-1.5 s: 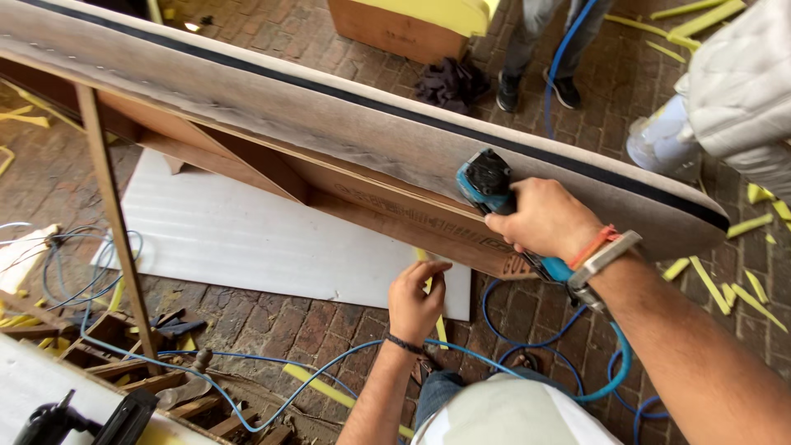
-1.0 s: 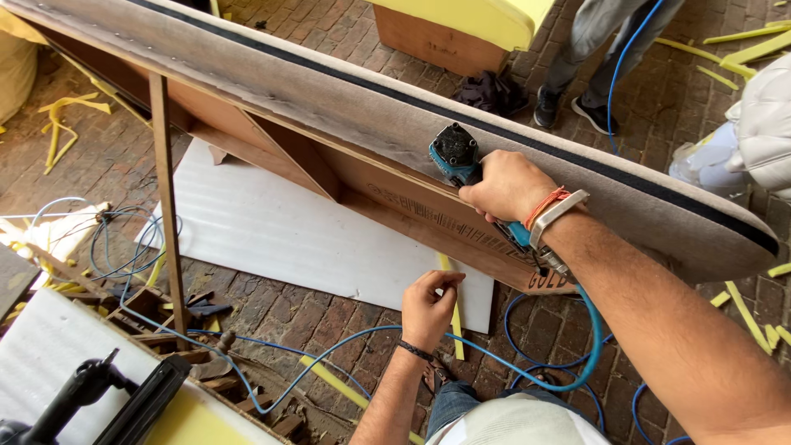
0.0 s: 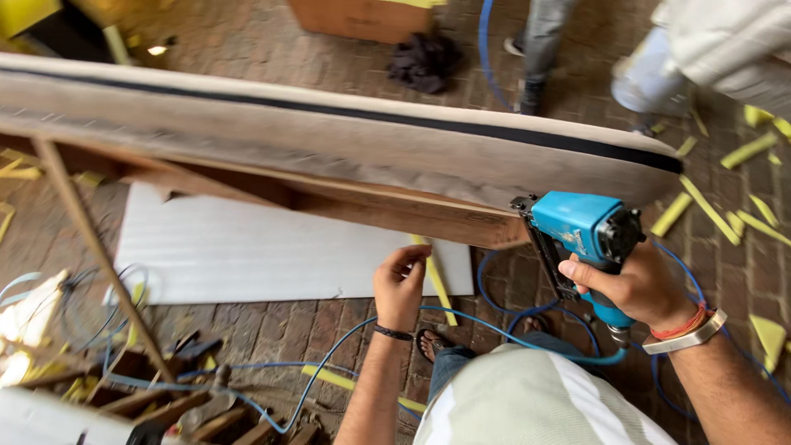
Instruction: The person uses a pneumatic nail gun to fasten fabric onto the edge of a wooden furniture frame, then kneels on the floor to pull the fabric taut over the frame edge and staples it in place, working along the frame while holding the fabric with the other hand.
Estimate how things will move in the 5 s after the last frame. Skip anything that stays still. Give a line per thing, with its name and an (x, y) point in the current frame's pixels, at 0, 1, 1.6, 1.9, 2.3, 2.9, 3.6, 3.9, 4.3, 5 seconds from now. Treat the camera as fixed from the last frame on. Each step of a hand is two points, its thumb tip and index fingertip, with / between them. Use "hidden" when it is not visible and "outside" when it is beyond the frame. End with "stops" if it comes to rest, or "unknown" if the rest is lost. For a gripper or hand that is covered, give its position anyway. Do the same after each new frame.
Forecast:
blue pneumatic staple gun: (581, 241) (764, 206) (767, 197) (764, 160) (711, 107) (691, 120) (682, 146) (623, 231) (481, 368) outside
beige upholstery fabric with black stripe: (346, 130) (346, 130) (380, 152) (437, 168) (522, 170) (522, 170) (522, 170) (522, 170) (522, 170) hidden
blue air hose: (544, 350) (767, 324) (760, 307) (709, 281) (768, 214) (680, 272) (682, 322) (626, 385) outside outside
left hand: (420, 259)/(428, 245) (619, 144)/(608, 113) (588, 242)/(575, 231) (590, 258)/(580, 259) (632, 251)/(612, 245) (626, 275)/(640, 310) (619, 328)/(618, 347) (568, 371)/(563, 381) outside outside
right hand: (567, 269)/(573, 267) (754, 230)/(737, 217) (756, 215)/(741, 199) (753, 180)/(727, 161) (709, 118)/(687, 115) (700, 107)/(673, 112) (694, 141)/(661, 149) (652, 231)/(599, 251) (503, 380)/(454, 390) outside

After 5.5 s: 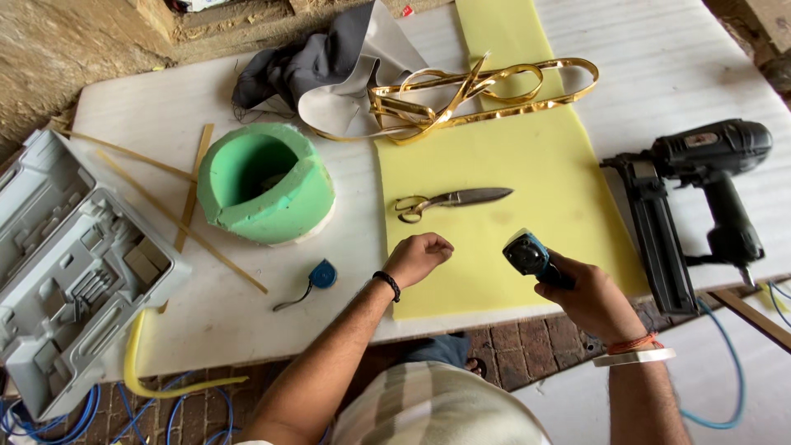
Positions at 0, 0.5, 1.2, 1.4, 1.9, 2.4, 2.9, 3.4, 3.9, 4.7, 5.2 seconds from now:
blue pneumatic staple gun: (534, 260) (559, 197) (548, 180) (546, 183) (547, 182) (554, 184) (560, 181) (561, 182) (560, 180) (587, 174) (590, 162)
brass-handled scissors: (451, 199) (454, 207) (452, 217) (457, 218) (459, 219) (465, 221) (492, 208) (494, 205) (496, 202) (501, 184) (501, 184)
blue air hose: (739, 383) (628, 329) (592, 282) (584, 280) (593, 288) (618, 308) (623, 305) (622, 301) (623, 300) (589, 287) (582, 282)
left hand: (449, 254)/(447, 251) (456, 236)/(445, 196) (455, 230)/(432, 225) (458, 232)/(443, 234) (457, 231)/(446, 237) (464, 233)/(450, 238) (492, 211)/(480, 224) (492, 211)/(479, 224) (492, 210)/(478, 223) (557, 207)/(540, 168) (594, 220)/(570, 192)
right hand: (538, 287)/(539, 253) (555, 197)/(555, 198) (539, 174)/(538, 180) (538, 177)/(536, 183) (541, 179)/(540, 186) (549, 177)/(547, 185) (553, 175)/(551, 183) (553, 175)/(552, 183) (552, 174)/(554, 182) (583, 173)/(562, 172) (601, 154)/(599, 171)

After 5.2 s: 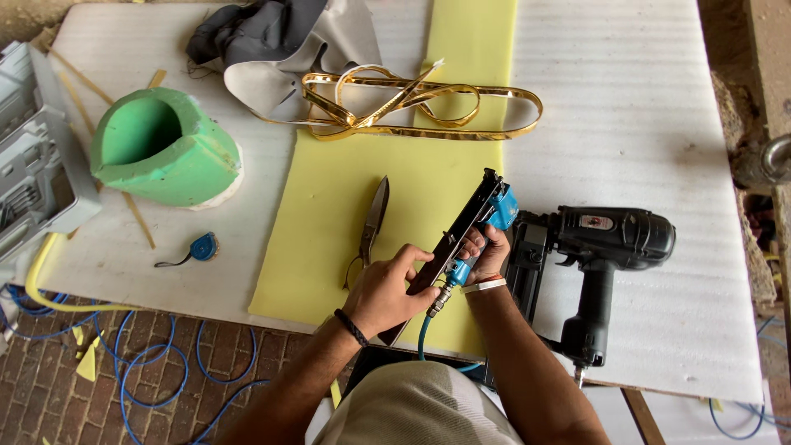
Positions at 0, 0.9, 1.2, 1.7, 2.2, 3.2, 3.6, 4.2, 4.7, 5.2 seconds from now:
blue pneumatic staple gun: (480, 225) (398, 213) (359, 192) (330, 188) (334, 187) (323, 187) stops
strip of metal staples: hidden hidden hidden hidden hidden hidden hidden (171, 114) (255, 181) (284, 174)
blue air hose: (421, 344) (357, 322) (328, 302) (316, 284) (315, 283) (306, 283) (305, 285) (303, 282) (296, 283) (291, 292)
left hand: (435, 291)/(426, 255) (343, 266)/(343, 241) (296, 246)/(299, 226) (212, 178)/(206, 164) (211, 182)/(191, 163) (221, 142)/(221, 137) (220, 141)/(223, 140) (170, 124)/(161, 117) (251, 186)/(255, 179) (284, 189)/(278, 178)
right hand: (491, 220)/(486, 237) (410, 205)/(396, 198) (368, 186)/(357, 177) (330, 180)/(324, 178) (334, 182)/(329, 179) (325, 180)/(318, 176) (325, 181)/(317, 176) (320, 176)/(313, 171) (329, 179)/(315, 169) (333, 191)/(319, 180)

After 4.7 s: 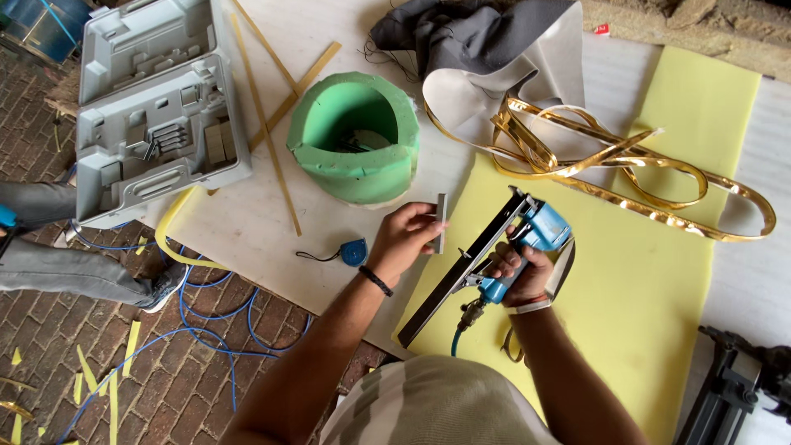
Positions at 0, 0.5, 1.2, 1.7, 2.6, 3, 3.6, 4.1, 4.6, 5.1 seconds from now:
blue pneumatic staple gun: (517, 245) (530, 257) (574, 290) (570, 337) outside outside outside outside outside outside
strip of metal staples: (441, 220) (496, 234) hidden hidden hidden hidden hidden hidden hidden hidden
blue air hose: (455, 345) (456, 359) (465, 375) (478, 440) outside outside outside outside outside outside
left hand: (439, 225)/(439, 216) (493, 251)/(485, 234) (457, 291)/(469, 293) (520, 294)/(537, 334) outside outside outside outside outside outside
right hand: (526, 245)/(508, 225) (539, 265)/(522, 246) (582, 292)/(569, 266) (572, 353)/(554, 323) outside outside outside outside outside outside

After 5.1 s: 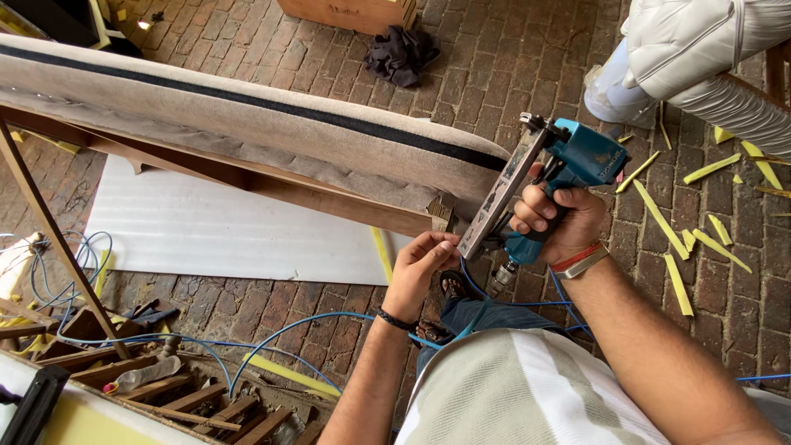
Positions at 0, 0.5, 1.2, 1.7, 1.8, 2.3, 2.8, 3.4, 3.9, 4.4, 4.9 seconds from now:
blue pneumatic staple gun: (550, 179) (534, 166) (576, 145) (561, 158) (561, 158) (564, 176) (566, 206) (568, 165) (586, 172) (643, 205) (642, 197)
blue air hose: (426, 344) (432, 318) (475, 264) (468, 282) (464, 286) (451, 309) (457, 328) (537, 286) (579, 305) (626, 365) (613, 331)
left hand: (445, 244)/(455, 242) (451, 239)/(463, 240) (449, 148)/(445, 132) (500, 162)/(488, 167) (496, 174)/(495, 173) (502, 188)/(508, 173) (514, 190)/(514, 180) (486, 175)/(491, 167) (492, 257)/(485, 233) (517, 302)/(507, 288) (513, 280)/(504, 272)
right hand: (562, 195)/(534, 174) (551, 180)/(522, 167) (592, 162)/(566, 151) (577, 172)/(551, 159) (575, 173)/(548, 160) (578, 188)/(553, 174) (579, 217)/(549, 206) (577, 170)/(547, 168) (593, 176)/(567, 171) (643, 204)/(614, 198) (637, 194)/(625, 196)

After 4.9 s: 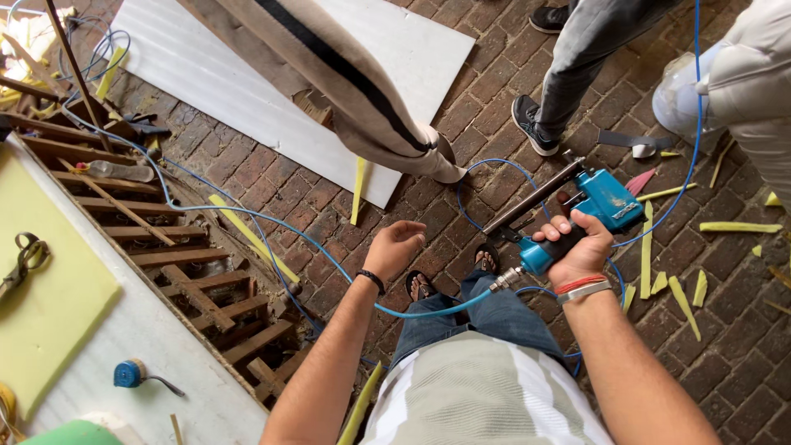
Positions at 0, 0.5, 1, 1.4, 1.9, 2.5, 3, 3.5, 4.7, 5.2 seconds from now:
blue pneumatic staple gun: (575, 216) (494, 201) (440, 195) (454, 205) stops
beige upholstery fabric with black stripe: (340, 80) (340, 80) (403, 137) (408, 139) (406, 128) (378, 100) (380, 108) (381, 109) (387, 115) (380, 108)
blue air hose: (420, 314) (419, 267) (404, 236) (398, 209) stops
left hand: (421, 239)/(422, 228) (423, 178)/(390, 171) (403, 167)/(393, 163) (436, 161)/(433, 157) (455, 173)/(448, 150) (427, 110)/(420, 109) (426, 118)/(423, 110) (412, 127)/(411, 125) (418, 136)/(412, 136) (413, 126)/(411, 124)
right hand: (577, 211)/(568, 208) (492, 192)/(490, 196) (431, 186)/(431, 192) (449, 151)/(464, 131) (434, 124)/(434, 115) (431, 109)/(431, 99) (422, 115)/(424, 108) (424, 124)/(418, 119) (412, 134)/(420, 130) (406, 129)/(418, 123)

